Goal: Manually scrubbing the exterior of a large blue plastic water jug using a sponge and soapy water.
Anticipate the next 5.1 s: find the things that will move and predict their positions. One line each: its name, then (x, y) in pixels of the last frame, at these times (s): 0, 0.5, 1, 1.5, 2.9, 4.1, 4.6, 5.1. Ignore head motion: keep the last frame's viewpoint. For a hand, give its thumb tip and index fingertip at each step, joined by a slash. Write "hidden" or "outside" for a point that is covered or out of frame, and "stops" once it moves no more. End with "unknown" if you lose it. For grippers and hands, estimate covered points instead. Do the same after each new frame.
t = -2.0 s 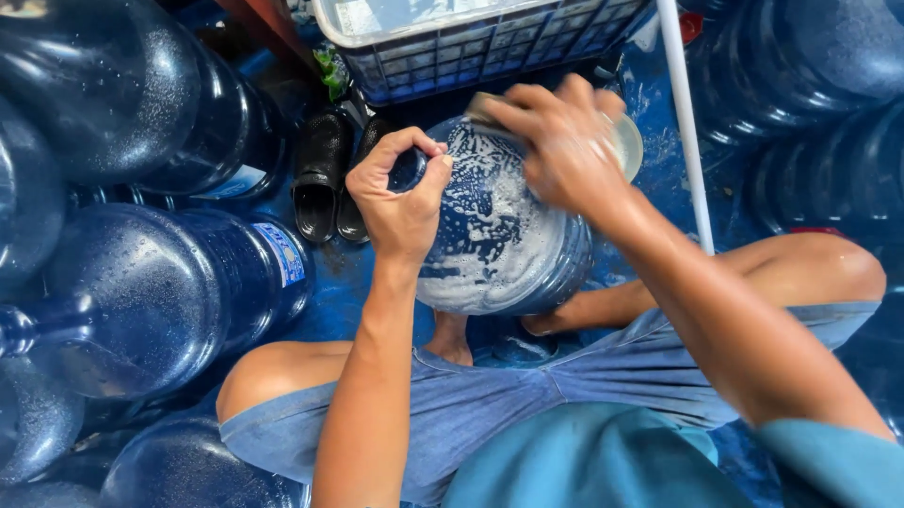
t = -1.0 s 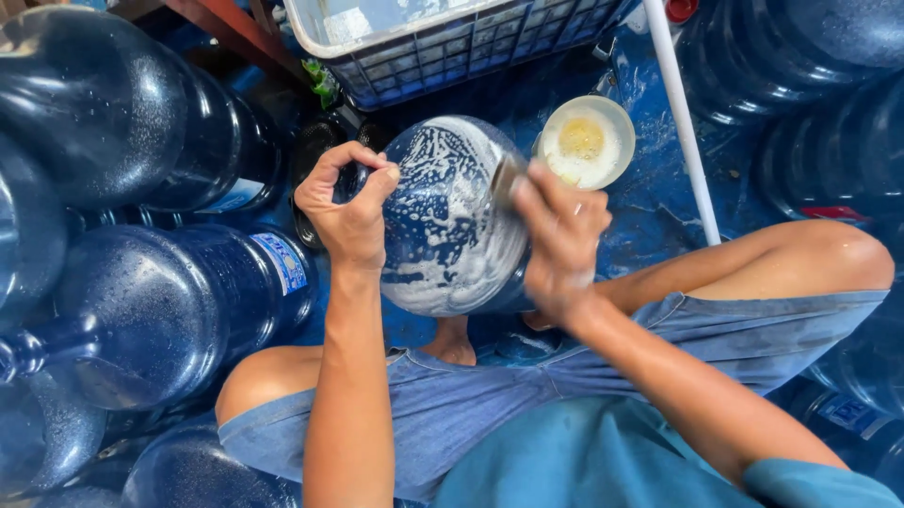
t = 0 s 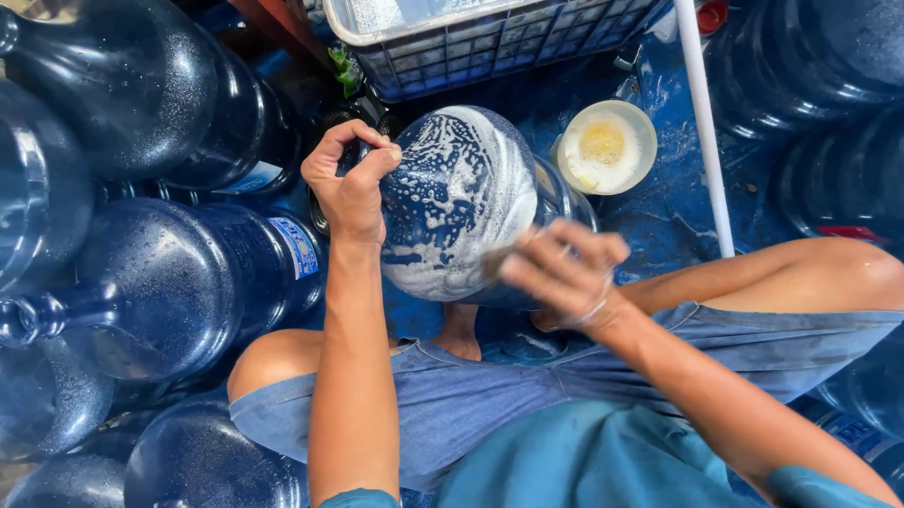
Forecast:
large blue plastic water jug: (463, 206) (469, 209) (471, 208) (473, 213) (475, 213) (452, 221) (464, 230) (470, 227)
gray-brown scrubbing sponge: (504, 264) (509, 187) (499, 223) (532, 268) (501, 265) (455, 216) (460, 140) (424, 146)
left hand: (403, 150)/(380, 142) (433, 163)/(409, 152) (426, 169)/(398, 157) (420, 178)/(390, 165) (408, 188)/(380, 176) (402, 199)/(385, 179) (410, 189)/(412, 154) (397, 139)/(374, 108)
right hand: (523, 285)/(496, 258) (550, 225)/(491, 199) (543, 258)/(499, 226) (547, 296)/(523, 262) (531, 283)/(502, 260) (537, 238)/(456, 219) (504, 185)/(458, 128) (474, 178)/(428, 138)

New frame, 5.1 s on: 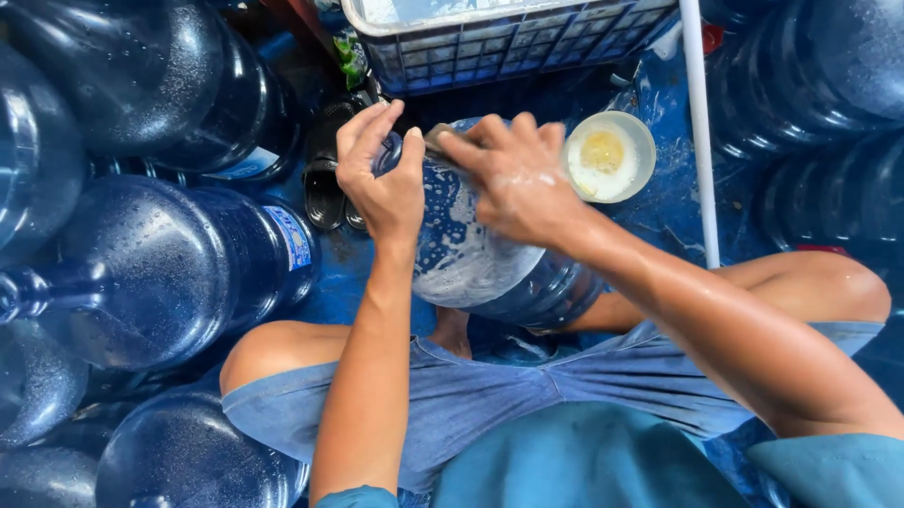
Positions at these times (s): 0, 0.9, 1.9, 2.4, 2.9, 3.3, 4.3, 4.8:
large blue plastic water jug: (486, 226) (486, 217) (493, 209) (496, 209) (499, 212) (499, 218) (488, 208) (483, 205)
gray-brown scrubbing sponge: (445, 143) (548, 170) (543, 216) (512, 168) (525, 136) (475, 123) (514, 129) (508, 225)
left hand: (420, 134)/(400, 101) (425, 144)/(410, 138) (437, 161)/(422, 144) (444, 166)/(428, 147) (438, 170)/(433, 146) (442, 166)/(442, 145) (431, 149)/(407, 127) (429, 152)/(401, 136)
right hand: (493, 178)/(450, 135) (567, 223)/(540, 188) (585, 262)/(533, 216) (574, 202)/(507, 173) (588, 185)/(512, 153) (502, 162)/(471, 120) (556, 180)/(513, 137) (556, 244)/(517, 214)

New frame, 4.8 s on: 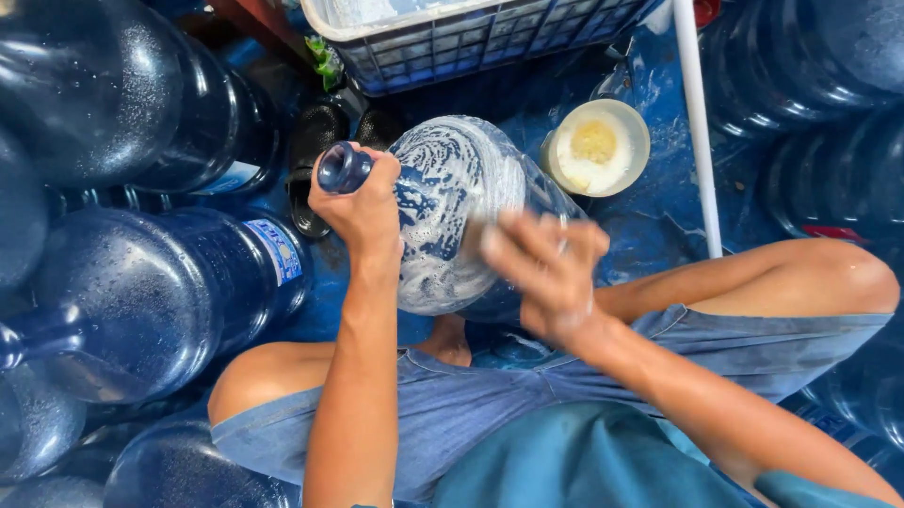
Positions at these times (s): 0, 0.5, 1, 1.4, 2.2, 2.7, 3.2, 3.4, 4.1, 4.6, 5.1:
large blue plastic water jug: (458, 216) (463, 221) (479, 226) (480, 227) (465, 238) (459, 245) (471, 239) (473, 232) (466, 242) (477, 238) (469, 224)
gray-brown scrubbing sponge: (482, 240) (517, 252) (528, 169) (519, 165) (455, 209) (467, 183) (460, 211) (517, 172) (540, 201) (489, 233) (515, 272)
left hand: (397, 165)/(366, 151) (395, 170)/(367, 158) (425, 192)/(397, 167) (430, 193)/(401, 168) (413, 170)/(410, 164) (410, 162)/(413, 161) (424, 159)/(393, 154) (420, 162)/(379, 152) (408, 177)/(381, 158) (430, 193)/(400, 162) (418, 193)/(384, 166)
right hand: (533, 256)/(489, 229) (549, 292)/(509, 252) (576, 216)/(524, 180) (565, 206)/(496, 176) (513, 238)/(444, 211) (521, 233)/(451, 190) (514, 228)/(452, 206) (542, 215)/(501, 182) (568, 241)/(533, 209) (549, 256)/(495, 229) (544, 275)/(508, 267)

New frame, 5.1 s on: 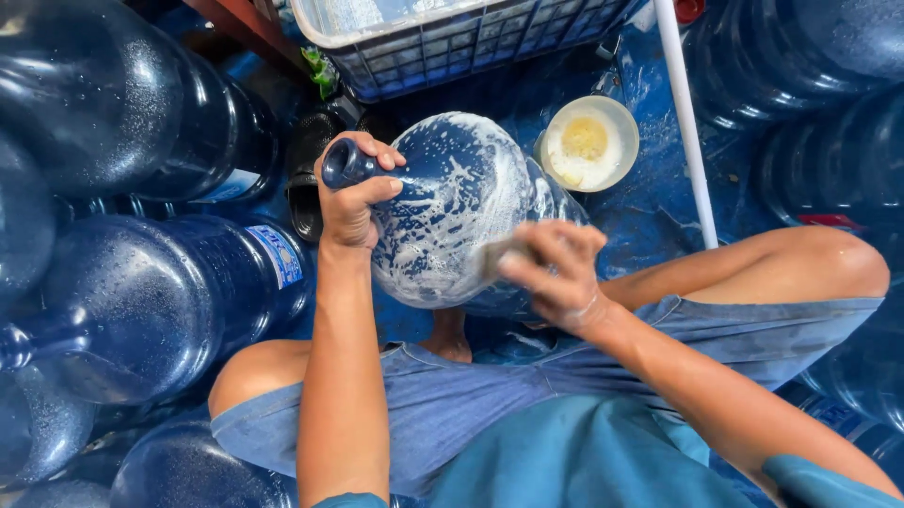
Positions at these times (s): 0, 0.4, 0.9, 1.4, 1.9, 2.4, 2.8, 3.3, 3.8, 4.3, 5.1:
large blue plastic water jug: (459, 214) (457, 220) (477, 232) (460, 232) (466, 234) (479, 230) (482, 232) (459, 227) (470, 232) (458, 237) (460, 219)
gray-brown scrubbing sponge: (503, 260) (537, 211) (517, 161) (459, 199) (421, 133) (491, 140) (441, 137) (446, 207) (493, 198) (485, 179) (481, 232)
left hand: (407, 186)/(374, 160) (407, 193)/(376, 165) (426, 178)/(398, 152) (418, 165)/(395, 159) (404, 150)/(371, 127) (404, 157)/(386, 136) (408, 160)/(387, 131) (401, 157)/(380, 132) (390, 152)/(356, 149) (377, 157)/(344, 153) (390, 184)/(352, 161)
right hand: (532, 262)/(495, 254) (548, 251)/(522, 224) (568, 205)/(510, 172) (507, 254)/(454, 185) (476, 131)/(422, 135) (536, 180)/(480, 146) (482, 141)/(443, 128) (496, 251)/(440, 197) (546, 235)/(486, 197) (526, 230)/(484, 191) (525, 256)/(490, 220)

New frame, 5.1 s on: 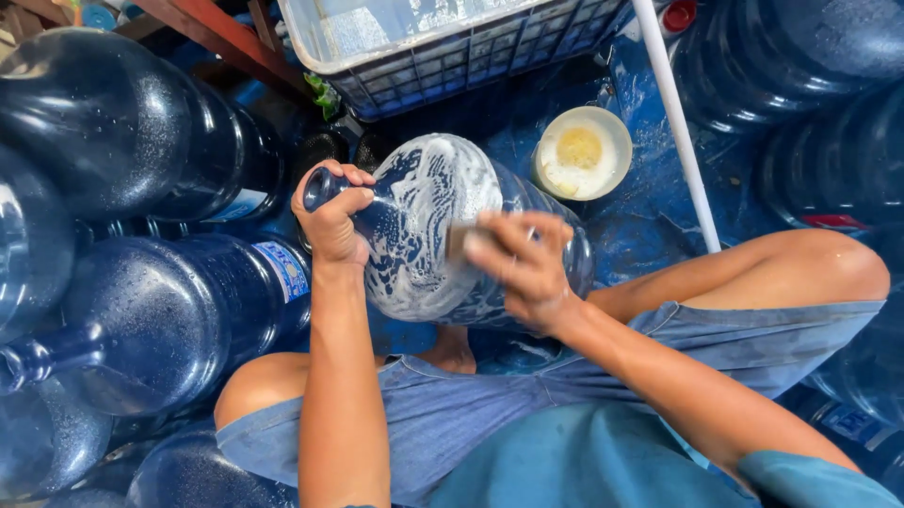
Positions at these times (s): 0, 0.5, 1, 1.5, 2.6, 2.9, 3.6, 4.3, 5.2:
large blue plastic water jug: (449, 231) (444, 248) (447, 246) (446, 248) (448, 219) (429, 240) (419, 234) (420, 228) (420, 223)
gray-brown scrubbing sponge: (466, 244) (491, 217) (479, 154) (449, 167) (555, 144) (555, 149) (565, 179) (598, 150) (587, 174)
left hand: (380, 200)/(342, 180) (385, 214)/(353, 192) (398, 226)/(370, 207) (396, 216)/(368, 198) (402, 204)/(354, 184) (344, 204)/(306, 207) (325, 211)/(297, 208) (311, 213)/(295, 206) (330, 202)/(298, 202)
right hand: (509, 265)/(474, 232) (527, 265)/(483, 223) (509, 172)/(470, 143) (502, 175)/(438, 170) (565, 159)/(555, 153) (560, 165)/(558, 156) (572, 165)/(578, 161) (596, 151)/(622, 127) (581, 173)/(590, 158)

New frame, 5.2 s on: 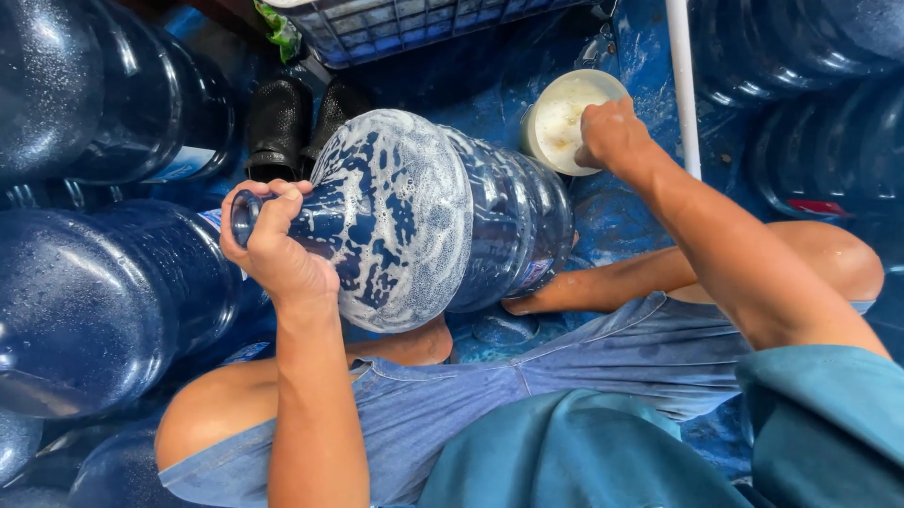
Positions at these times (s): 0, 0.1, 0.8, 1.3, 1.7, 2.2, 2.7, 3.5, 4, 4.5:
large blue plastic water jug: (412, 222) (409, 222) (409, 220) (415, 216) (407, 218) (403, 206) (401, 202) (414, 230) (401, 231) (389, 226)
gray-brown scrubbing sponge: (585, 155) (582, 158) hidden hidden hidden hidden hidden (554, 137) (475, 184) (440, 197)
left hand: (305, 195)/(265, 195) (305, 195)/(263, 194) (301, 194)/(261, 195) (310, 186)/(273, 186) (308, 188)/(273, 189) (301, 182)/(268, 182) (304, 179)/(269, 177) (325, 192)/(284, 186) (281, 196)/(239, 202) (262, 199)/(220, 209)
right hand: (580, 154)/(590, 138) (581, 154)/(589, 140) (558, 142)/(567, 136) (553, 127)/(560, 126) (573, 123)/(563, 121) (566, 146)/(577, 133) (559, 159)/(561, 158) (549, 159)/(540, 118) (477, 219)/(483, 169) (445, 230)/(442, 178)

